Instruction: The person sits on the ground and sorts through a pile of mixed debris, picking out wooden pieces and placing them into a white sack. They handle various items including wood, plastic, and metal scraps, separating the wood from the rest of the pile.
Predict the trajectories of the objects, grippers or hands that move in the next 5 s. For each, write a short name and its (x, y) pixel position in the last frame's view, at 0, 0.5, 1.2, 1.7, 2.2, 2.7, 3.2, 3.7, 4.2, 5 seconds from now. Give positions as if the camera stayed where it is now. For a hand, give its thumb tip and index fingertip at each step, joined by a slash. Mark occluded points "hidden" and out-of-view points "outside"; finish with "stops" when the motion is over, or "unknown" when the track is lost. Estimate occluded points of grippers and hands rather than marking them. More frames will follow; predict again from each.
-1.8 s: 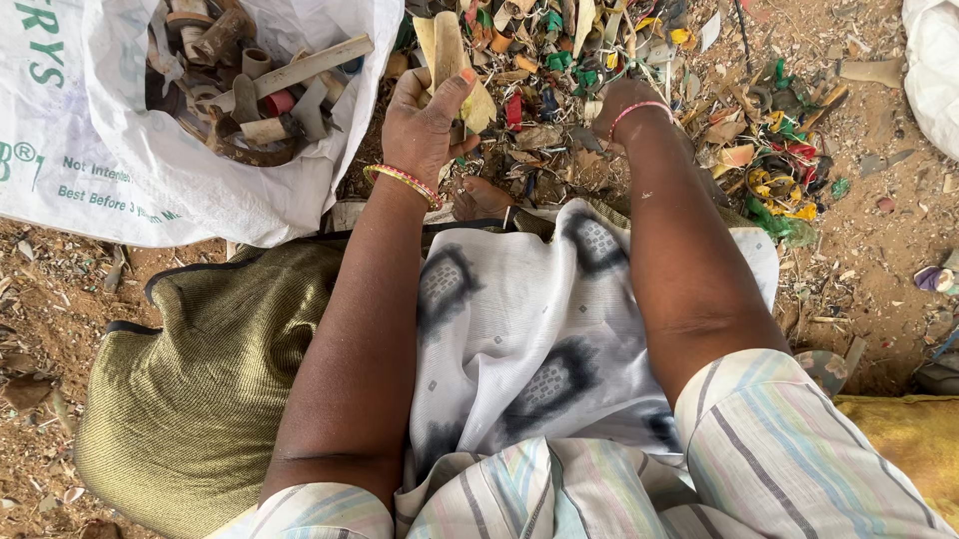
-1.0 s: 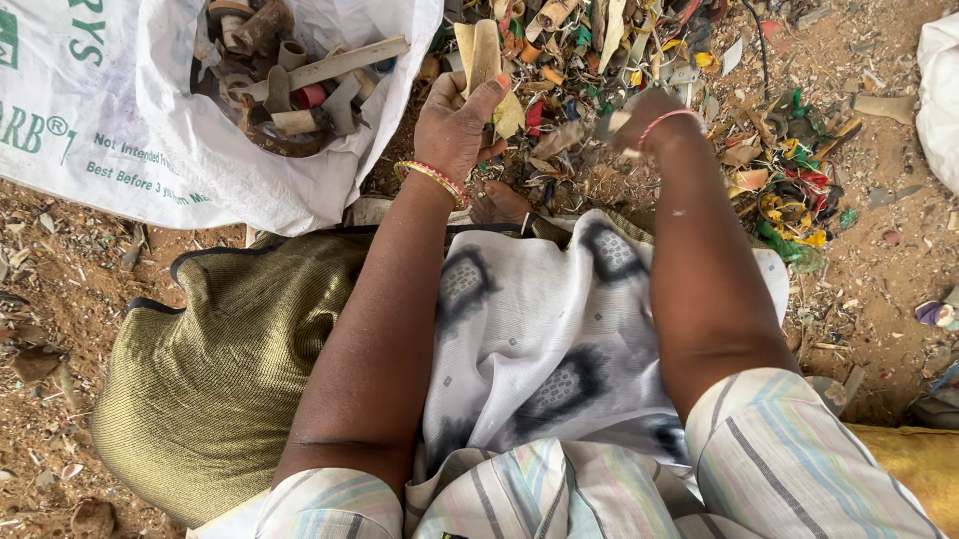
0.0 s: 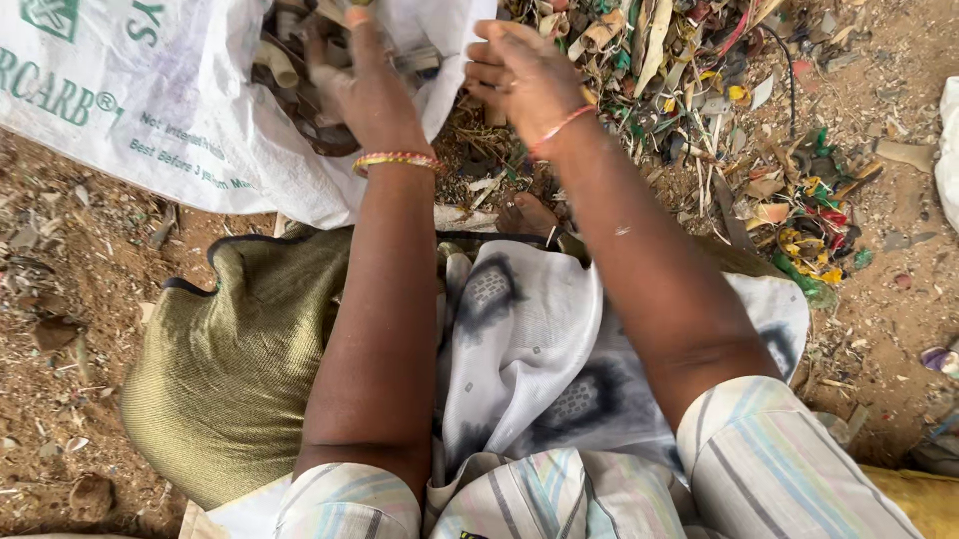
handful of small mixed scraps: hidden hidden hidden (585, 116) (778, 193) hidden hidden hidden hidden hidden
handful of small dark scraps: hidden hidden hidden hidden hidden hidden (538, 118) (673, 111) (783, 160) hidden
left hand: (357, 5)/(315, 12) (450, 29)/(407, 19) (490, 57)/(453, 39) (524, 113)/(508, 96) (559, 161)/(536, 140) (537, 146)/(520, 129) (542, 140)/(526, 122) (538, 145)/(525, 124) (534, 158)/(520, 139) (539, 141)/(522, 123)
right hand: (493, 26)/(475, 21) (518, 163)/(490, 160) (562, 207)/(533, 111) (586, 148)/(584, 120) (774, 178)/(800, 143) (579, 193)/(573, 148) (553, 181)/(533, 148) (657, 137)/(665, 106) (779, 181)/(777, 154) (562, 164)/(590, 107)

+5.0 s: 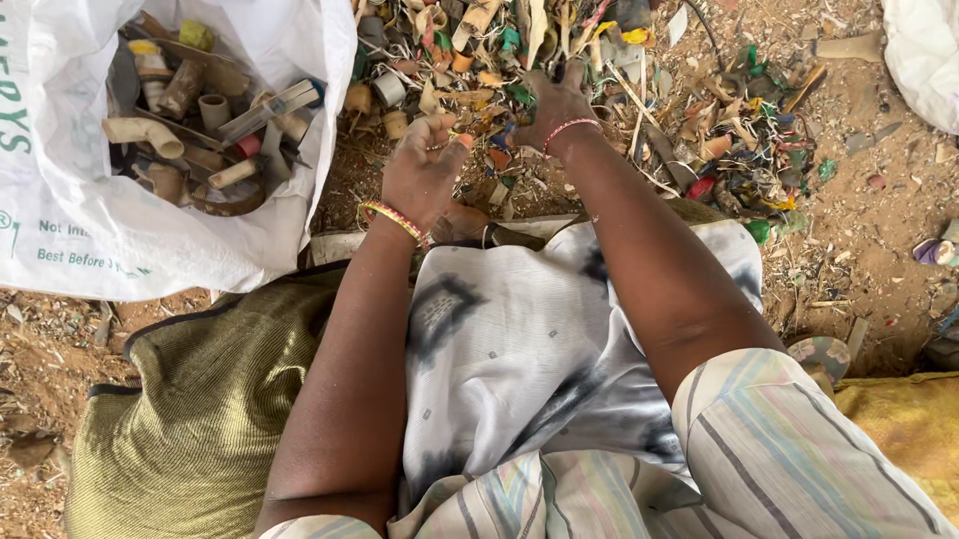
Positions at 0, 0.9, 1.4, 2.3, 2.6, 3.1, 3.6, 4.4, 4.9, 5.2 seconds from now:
beige pipe tee fitting: hidden hidden hidden hidden hidden hidden hidden hidden outside (542, 44)
thin black wire: (707, 30) (707, 30) (707, 30) (722, 64) (821, 58) hidden hidden hidden hidden hidden
right hand: (506, 150)/(521, 83) (554, 114)/(543, 94) (493, 184)/(451, 119) (764, 169)/(769, 132) (785, 213)/(792, 158) (742, 120)/(737, 102) (850, 135)/(845, 133) outside (547, 38)/outside (498, 161)/(461, 115)

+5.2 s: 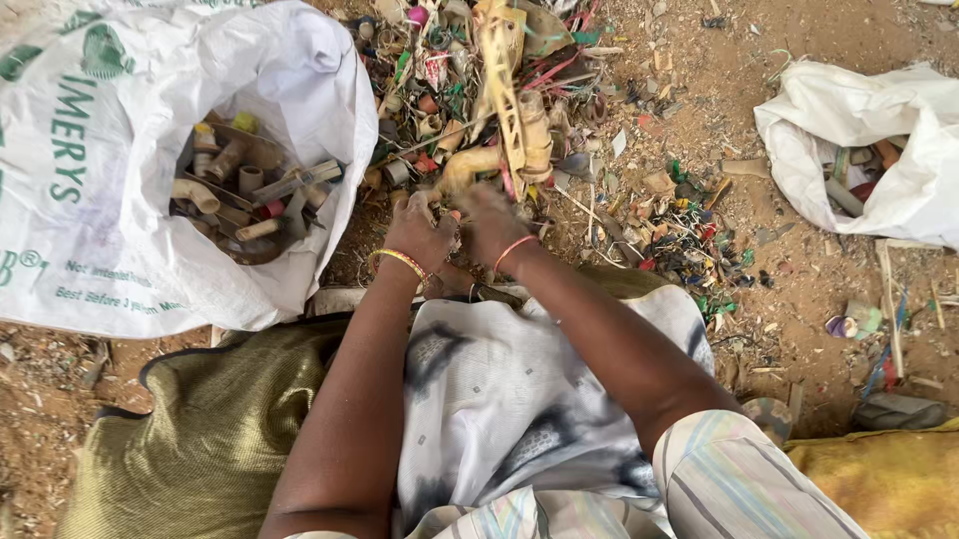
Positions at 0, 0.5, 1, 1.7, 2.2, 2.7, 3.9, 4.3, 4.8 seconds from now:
cream lattice plastic hanger piece: (502, 87) (502, 87) (502, 83) (724, 14) (791, 101) (815, 166) outside outside (768, 157)
left hand: (455, 215)/(434, 194) (448, 219)/(427, 199) (440, 216)/(421, 198) (478, 125)/(396, 46) (565, 96)/(525, 108) (724, 228)/(697, 224) (567, 105)/(570, 111) (723, 266)/(711, 231) (691, 191)/(678, 131)
right hand: (479, 239)/(450, 200) (508, 166)/(507, 132) (548, 166)/(544, 142) (784, 223)/(816, 175) (843, 288)/(871, 254) (806, 281)/(835, 258) (943, 379)/outside outside (851, 254)/(855, 220)

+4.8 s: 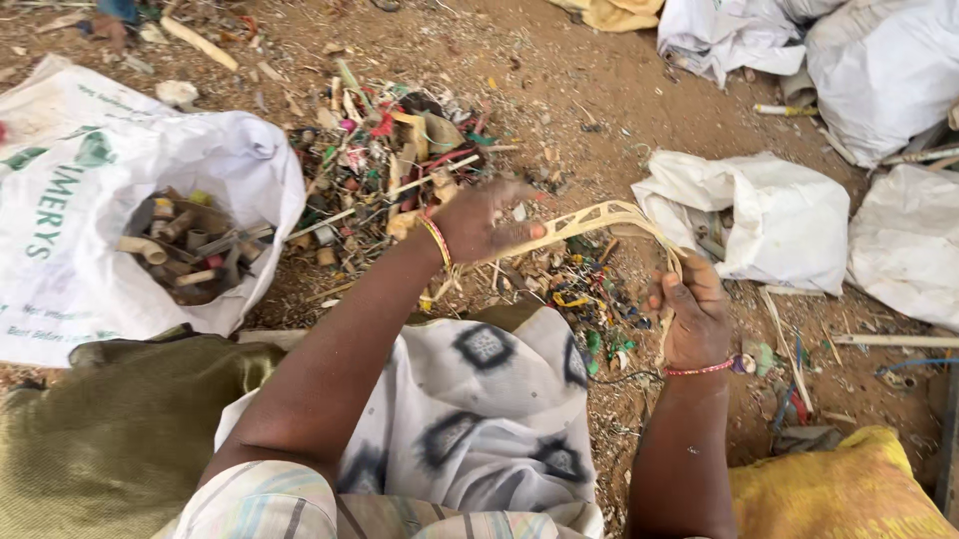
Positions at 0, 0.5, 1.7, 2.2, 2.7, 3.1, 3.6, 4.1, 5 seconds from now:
white sack with green print: (135, 217) (135, 217) (135, 217) (135, 217) (142, 218) (148, 224) (139, 205) outside (41, 205)
cream lattice plastic hanger piece: (607, 213) (397, 173) (368, 220) (327, 235) (256, 205) (225, 242) (221, 182) hidden hidden
left hand: (534, 233)/(525, 194) (382, 197)/(397, 196) (363, 194)/(362, 190) (287, 185)/(245, 174) (162, 191)/(165, 191) (196, 216)/(132, 173) (188, 207)/(178, 181) unknown
right hand: (670, 277)/(670, 252) (396, 250)/(410, 190) (383, 256)/(385, 240) (382, 272)/(382, 258) (336, 219)/(327, 229) (307, 223)/(313, 198) (276, 231)/(294, 212) (107, 94)/(129, 60) (440, 212)/(436, 211)

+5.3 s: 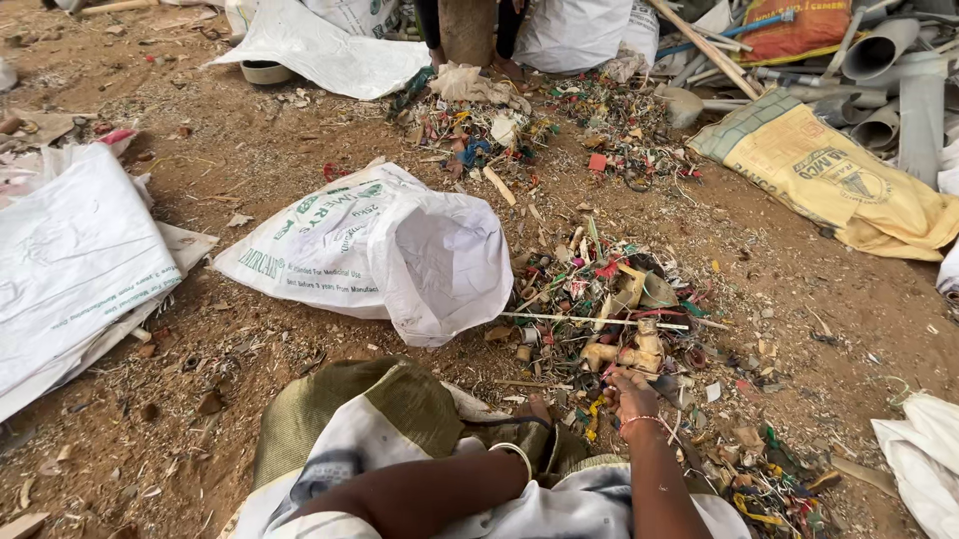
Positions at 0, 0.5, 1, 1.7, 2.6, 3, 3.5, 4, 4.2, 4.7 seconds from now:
beige pipe tee fitting: (629, 353) (629, 353) (629, 353) (615, 369) (618, 363) (587, 370) (585, 353) (580, 340) (566, 346) (547, 356)
left hand: (558, 482)/(546, 467) (558, 445)/(546, 430) (556, 399)/(555, 383) (539, 419)/(537, 385) (566, 400)/(543, 338) (566, 400)/(564, 376) (574, 389)/(564, 368) (561, 366)/(543, 332) (539, 356)/(517, 298) (531, 369)/(505, 333)
right hand: (612, 365)/(610, 361) (604, 364)/(602, 358) (668, 347)/(667, 340) (622, 381)/(662, 364) (639, 375)/(647, 370) (643, 367)/(608, 371) (603, 366)/(601, 370) (562, 394)/(552, 387) (568, 408)/(567, 396) (542, 414)/(569, 396)

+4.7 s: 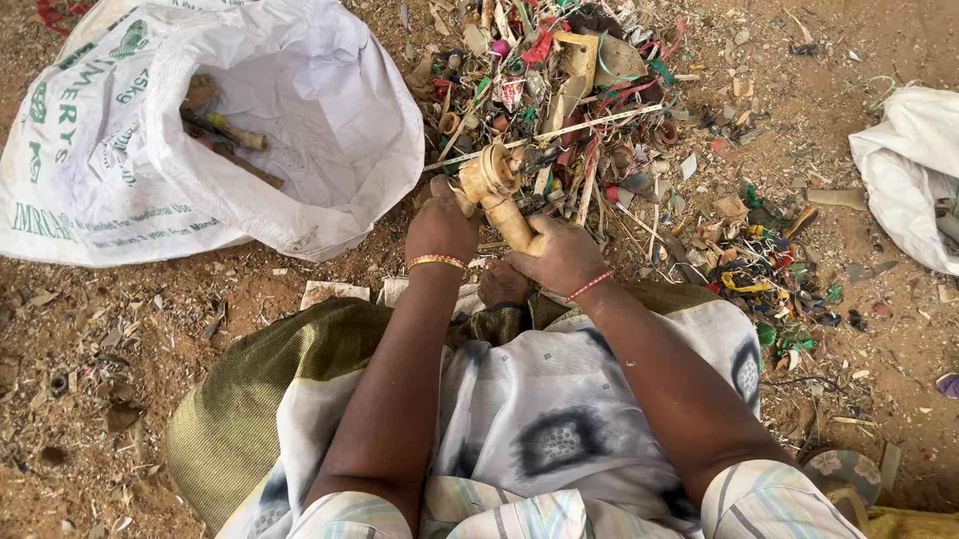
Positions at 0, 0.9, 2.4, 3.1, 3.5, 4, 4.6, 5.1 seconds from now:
beige pipe tee fitting: (494, 192) (259, 116) hidden hidden hidden hidden hidden hidden
flat brown and cream scrap: hidden hidden (571, 131) (577, 155) (588, 123) (592, 140) (464, 163) (529, 237)
left hand: (480, 212)/(435, 178) (385, 143)/(324, 162) (488, 210)/(461, 182) (515, 211)/(489, 180) (522, 218)/(494, 188) (520, 208)/(497, 176) (498, 208)/(484, 206) (519, 273)/(519, 270)
right hand: (508, 260)/(532, 227) (495, 130)/(491, 112) (577, 218)/(594, 174) (562, 207)/(576, 180) (638, 146)/(640, 138) (650, 146)/(641, 162) (509, 228)/(506, 214) (547, 195)/(546, 193)

